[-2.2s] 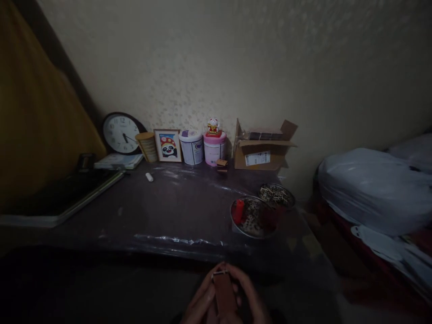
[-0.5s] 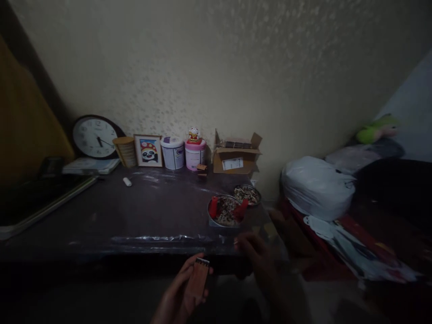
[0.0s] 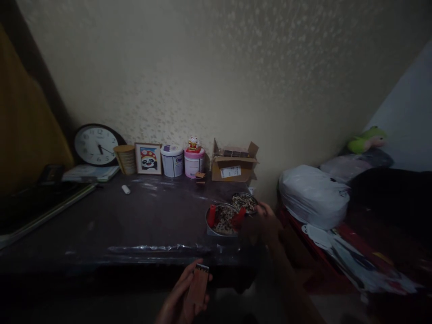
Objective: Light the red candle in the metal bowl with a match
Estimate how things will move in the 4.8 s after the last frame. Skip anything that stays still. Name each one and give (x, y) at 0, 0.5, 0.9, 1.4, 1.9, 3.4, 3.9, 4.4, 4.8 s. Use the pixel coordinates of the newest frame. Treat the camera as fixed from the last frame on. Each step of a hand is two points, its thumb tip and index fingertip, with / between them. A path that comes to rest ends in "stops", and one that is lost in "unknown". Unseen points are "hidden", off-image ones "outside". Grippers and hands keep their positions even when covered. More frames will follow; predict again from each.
brown matchbox: (198, 283) (197, 283) (197, 283) (195, 277) (193, 274) (196, 297) (196, 295) (187, 286) (184, 280)
wooden match: (256, 202) (251, 215) (249, 213) hidden hidden hidden hidden hidden hidden
wooden match: hidden hidden hidden hidden hidden hidden (205, 292) (211, 269) (208, 257)
left hand: (194, 273)/(200, 261) (194, 276)/(198, 262) (193, 273)/(199, 261) (187, 273)/(194, 260) (184, 272)/(190, 256) (193, 281)/(203, 271) (195, 284)/(202, 274) (186, 271)/(193, 270) (184, 261)/(189, 270)
right hand: (259, 206)/(258, 204) (257, 217)/(254, 219) (255, 213)/(254, 217) (232, 249)/(229, 244) (201, 289)/(194, 264) (208, 285)/(209, 295) (214, 291)/(210, 298) (214, 268)/(209, 270) (208, 262)/(206, 254)

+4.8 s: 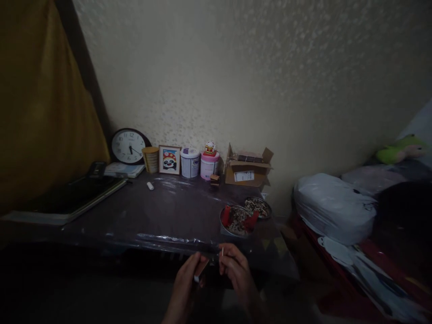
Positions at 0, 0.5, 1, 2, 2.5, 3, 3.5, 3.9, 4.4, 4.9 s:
brown matchbox: (201, 270) (210, 245) (218, 243) (201, 241) stops
wooden match: (222, 253) (231, 236) (228, 235) (238, 228) (242, 225) (239, 217) (235, 208) stops
left hand: (201, 253)/(205, 262) (208, 246)/(211, 236) (211, 241)/(213, 235) (196, 238)/(200, 235) stops
right hand: (222, 257)/(220, 250) (238, 239)/(235, 238) (236, 243)/(230, 241) unknown

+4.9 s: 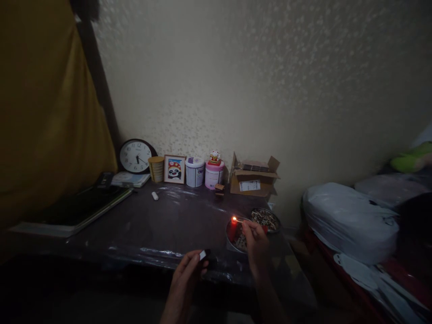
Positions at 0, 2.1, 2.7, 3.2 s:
brown matchbox: (203, 257) (206, 263) (218, 283) (217, 285)
left hand: (198, 254)/(201, 254) (201, 259)/(204, 258) (217, 285)/(217, 280) (218, 288)/(217, 285)
right hand: (245, 224)/(244, 225) (262, 252)/(257, 259) (224, 288)/(223, 281) (221, 293)/(222, 285)

